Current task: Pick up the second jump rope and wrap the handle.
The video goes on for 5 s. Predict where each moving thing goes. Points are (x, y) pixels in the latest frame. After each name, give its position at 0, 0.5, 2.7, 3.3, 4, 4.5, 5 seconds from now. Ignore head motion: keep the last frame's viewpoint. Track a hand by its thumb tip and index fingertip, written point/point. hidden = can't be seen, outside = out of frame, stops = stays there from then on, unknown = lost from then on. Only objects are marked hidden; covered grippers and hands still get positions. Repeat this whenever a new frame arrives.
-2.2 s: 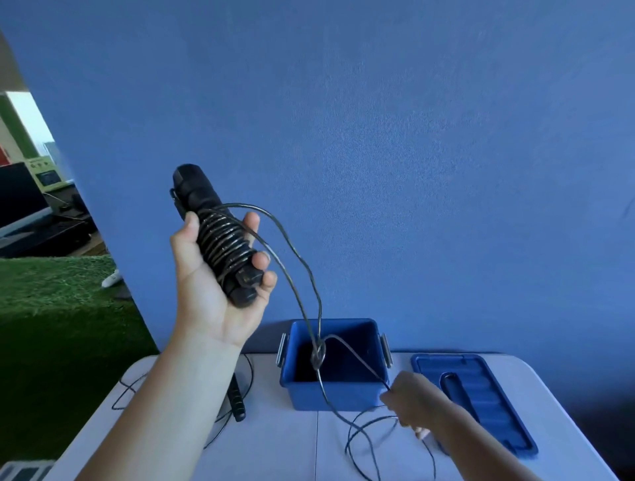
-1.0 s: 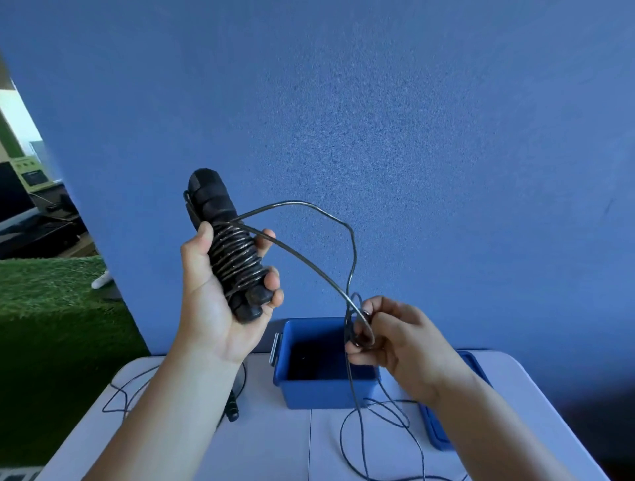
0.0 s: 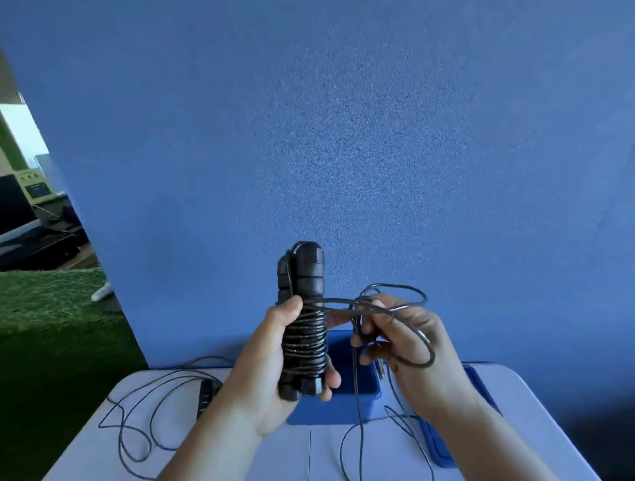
black jump rope with black handles: (305, 327) (314, 324) hidden (242, 264) (237, 258) (232, 252) (249, 275)
jump rope with blue-striped handles: (377, 417) (374, 421) (386, 420) (357, 415) (375, 415) (367, 370) (371, 429)
left hand: (303, 306)/(337, 322) (320, 293)/(347, 326) unknown
right hand: (368, 306)/(359, 325) (364, 314)/(343, 321) (473, 387)/(473, 401) (386, 318)/(371, 319) (412, 361)/(418, 371) (367, 363)/(399, 351) (332, 305)/(364, 340)

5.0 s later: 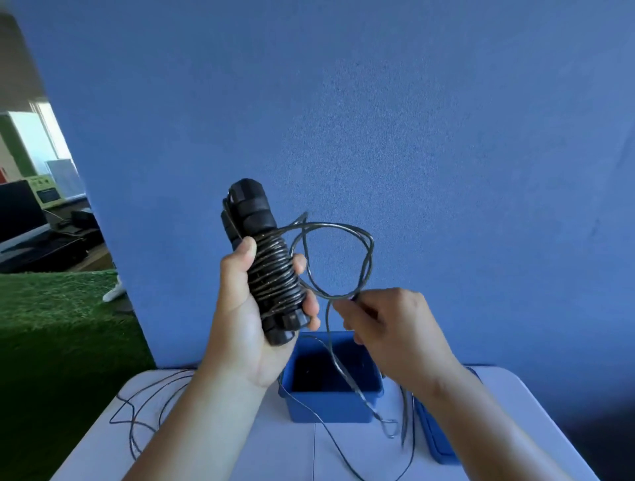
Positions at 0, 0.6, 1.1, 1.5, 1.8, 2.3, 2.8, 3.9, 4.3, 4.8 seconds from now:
black jump rope with black handles: (270, 267) (248, 263) (258, 263) (275, 271) (275, 270) (274, 259) (253, 215) (247, 227) (282, 236) (296, 250)
jump rope with blue-striped handles: (375, 410) (381, 438) (380, 428) (355, 405) (366, 395) (371, 419) (383, 417) (364, 416) (370, 427) (370, 420)
left hand: (257, 242)/(296, 258) (234, 233)/(270, 249) (242, 234)/(284, 250) (265, 245)/(302, 260) (264, 243)/(298, 257) (262, 237)/(290, 249) (231, 193)/(277, 208) (232, 202)/(266, 217) (272, 207)/(302, 226) (290, 224)/(318, 242)
right hand: (339, 298)/(368, 331) (426, 409)/(430, 412) (328, 362)/(346, 356) (323, 313)/(354, 333) (342, 293)/(366, 319) (385, 361)/(390, 386) (382, 401)/(399, 411) (380, 344)/(395, 369) (393, 382)/(400, 370) (351, 289)/(367, 313)

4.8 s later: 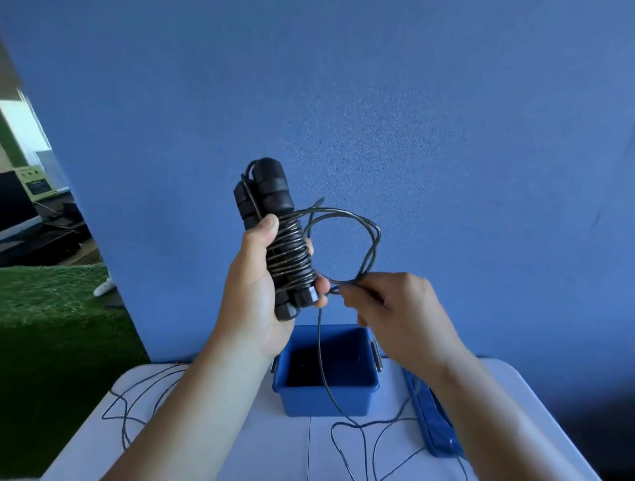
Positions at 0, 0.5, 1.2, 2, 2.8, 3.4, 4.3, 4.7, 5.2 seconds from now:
black jump rope with black handles: (283, 245) (269, 229) (251, 231) (270, 239) (272, 245) (255, 233) (274, 241) (273, 254) (267, 221)
jump rope with blue-striped handles: (362, 424) (386, 439) (371, 436) (327, 453) (343, 412) (352, 405) (350, 332) (373, 347) (352, 335)
left hand: (277, 216)/(307, 236) (258, 200)/(294, 220) (234, 203)/(267, 220) (257, 210)/(283, 227) (259, 216)/(285, 233) (243, 207)/(269, 224) (260, 215)/(284, 230) (263, 228)/(295, 243) (252, 197)/(290, 218)
right hand: (343, 285)/(361, 310) (407, 380)/(419, 402) (377, 342)/(398, 362) (343, 317)/(364, 345) (375, 362)/(379, 344) (365, 306)/(397, 336) (404, 433)/(430, 450) (431, 441)/(432, 449) (400, 413)/(408, 429)

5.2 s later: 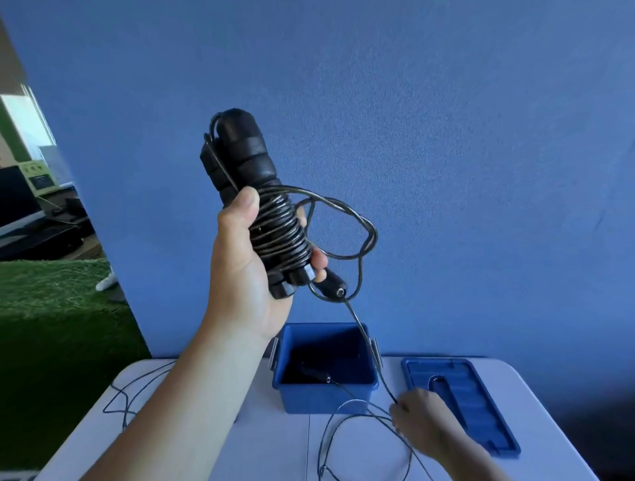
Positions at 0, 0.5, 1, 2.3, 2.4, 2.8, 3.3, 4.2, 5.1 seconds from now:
black jump rope with black handles: (270, 216) (263, 211) (259, 214) (304, 332) (297, 321) (274, 290) (287, 296) (265, 354) (284, 375)
jump rope with blue-striped handles: (352, 332) (317, 357) (340, 362) (377, 349) (375, 369) (361, 446) (375, 465) outside (363, 477)
left hand: (256, 192)/(293, 214) (244, 188)/(296, 211) (248, 193)/(279, 209) (316, 320)/(313, 325) (310, 309)/(306, 315) (284, 276)/(285, 287) (295, 282)/(297, 291) (276, 339)/(279, 345) (293, 360)/(295, 362)
right hand: (399, 410)/(407, 426) (361, 441)/(358, 438) (376, 373)/(366, 346) (506, 115)/(483, 164) (473, 153)/(451, 200) (397, 329)/(405, 354) (418, 378)/(432, 390) (326, 359)/(330, 359) (368, 430)/(366, 419)

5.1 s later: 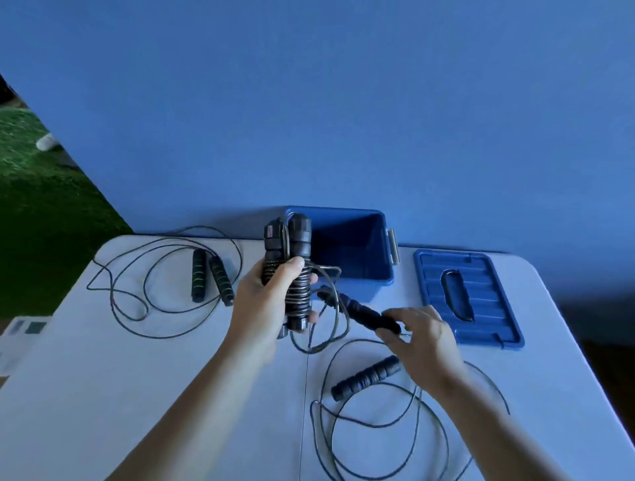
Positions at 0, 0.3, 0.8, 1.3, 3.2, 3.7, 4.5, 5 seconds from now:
black jump rope with black handles: (290, 277) (318, 293) (351, 308) (379, 329) (378, 351) (361, 331) (345, 310) (353, 297)
jump rope with blue-striped handles: (372, 372) (378, 380) (397, 420) stops
left hand: (301, 260)/(303, 262) (329, 280)/(327, 290) (368, 294)/(363, 305) (411, 310)/(399, 317) unknown
right hand: (384, 333)/(382, 322) (405, 383)/(400, 368) (428, 340)/(425, 290) (448, 383)/(433, 392) (548, 328)/(592, 367) (562, 386)/(604, 428) (529, 373)/(602, 429) (524, 366)/(626, 431)

